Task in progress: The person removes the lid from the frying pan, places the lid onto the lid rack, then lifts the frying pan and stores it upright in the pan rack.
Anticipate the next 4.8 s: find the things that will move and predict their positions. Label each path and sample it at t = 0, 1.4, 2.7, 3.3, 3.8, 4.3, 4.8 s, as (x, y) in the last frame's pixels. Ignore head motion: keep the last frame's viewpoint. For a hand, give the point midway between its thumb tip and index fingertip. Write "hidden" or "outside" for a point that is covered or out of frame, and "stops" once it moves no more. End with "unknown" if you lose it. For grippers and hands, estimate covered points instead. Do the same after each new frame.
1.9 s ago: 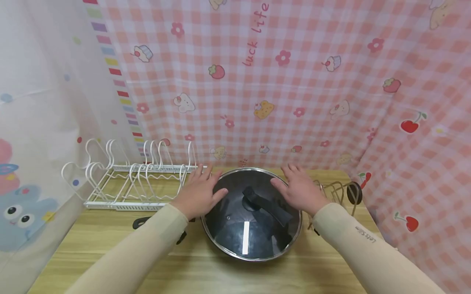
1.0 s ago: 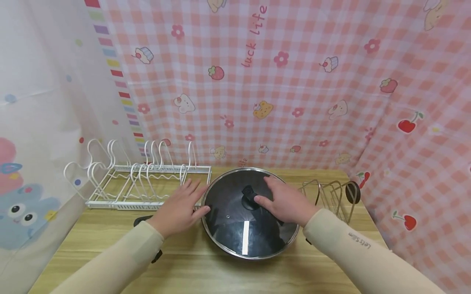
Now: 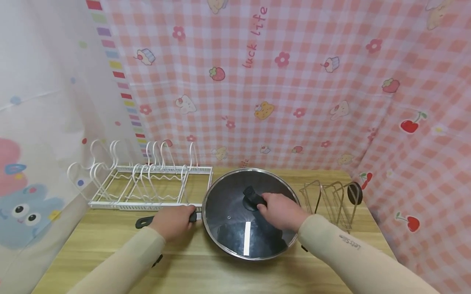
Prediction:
glass pan lid with black handle: (252, 214) (252, 213) (259, 200) (267, 194) (275, 188) (287, 183) (298, 179)
right hand: (257, 204) (256, 205) (262, 191) (268, 187) (275, 182) (285, 176) (294, 172)

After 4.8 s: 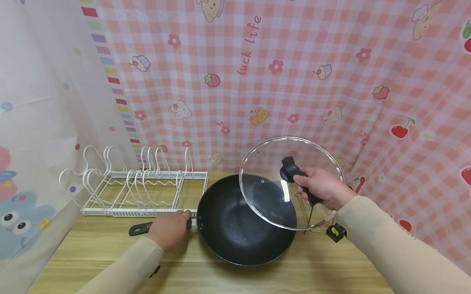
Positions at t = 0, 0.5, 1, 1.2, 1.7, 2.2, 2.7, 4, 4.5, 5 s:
glass pan lid with black handle: (292, 183) (301, 182) (306, 181) (309, 181) (317, 180) (326, 179) (335, 179) (353, 178) (358, 178) (363, 177)
right hand: (289, 176) (296, 174) (301, 174) (304, 174) (311, 172) (319, 171) (325, 171) (339, 172) (342, 174) (346, 173)

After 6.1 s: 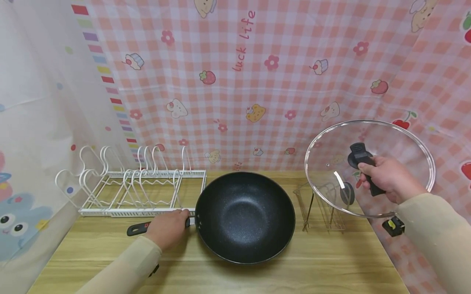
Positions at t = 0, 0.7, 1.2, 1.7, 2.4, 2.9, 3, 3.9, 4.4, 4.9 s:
glass pan lid with black handle: (370, 168) (376, 167) (378, 168) (377, 170) (375, 175) (374, 176) (373, 177) (369, 180) stops
left hand: (186, 217) (186, 217) (186, 216) (187, 213) (202, 206) (237, 199) (245, 199) (281, 196) (296, 195) (313, 197)
right hand: (351, 167) (354, 168) (354, 168) (354, 171) (353, 173) (353, 175) (352, 175) (348, 178) stops

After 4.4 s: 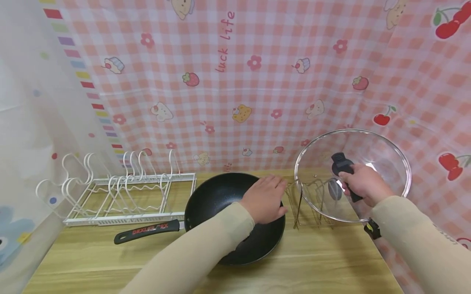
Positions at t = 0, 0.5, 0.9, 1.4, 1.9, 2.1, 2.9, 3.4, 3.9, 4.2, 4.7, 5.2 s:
glass pan lid with black handle: (352, 176) (352, 176) (352, 177) (352, 177) (352, 178) (350, 179) (346, 180) (345, 180) (344, 181) (344, 182) (342, 183) (339, 184)
left hand: (284, 193) (301, 194) (310, 194) (310, 195) (304, 197) (302, 197) stops
right hand: (334, 174) (334, 175) (335, 175) (336, 177) (335, 178) (334, 178) (330, 181) (329, 178) (327, 178) (324, 184) (321, 184) (317, 186)

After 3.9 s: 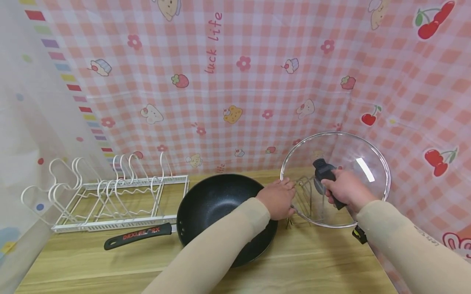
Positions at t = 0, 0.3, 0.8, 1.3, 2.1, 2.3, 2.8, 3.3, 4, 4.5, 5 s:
glass pan lid with black handle: (335, 180) (335, 180) (332, 181) (329, 183) (327, 181) (326, 181) (321, 179) stops
right hand: (319, 177) (315, 183) (312, 183) (308, 185) (309, 179) (308, 180) (301, 181) stops

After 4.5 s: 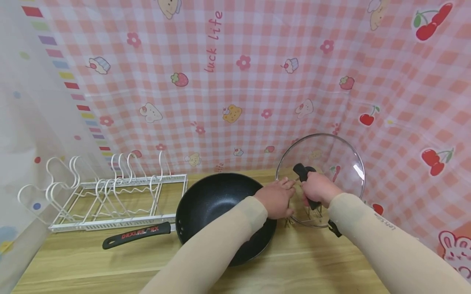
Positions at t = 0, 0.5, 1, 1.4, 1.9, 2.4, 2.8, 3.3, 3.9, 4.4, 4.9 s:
left hand: (291, 198) (290, 198) (287, 198) (283, 195) (270, 192) (255, 189) (243, 190) (229, 195) (212, 201) (198, 205) (187, 212)
right hand: (299, 181) (298, 181) (300, 180) (304, 176) (304, 173) (300, 170) (297, 171) (285, 175) (277, 179) (271, 186) (265, 195)

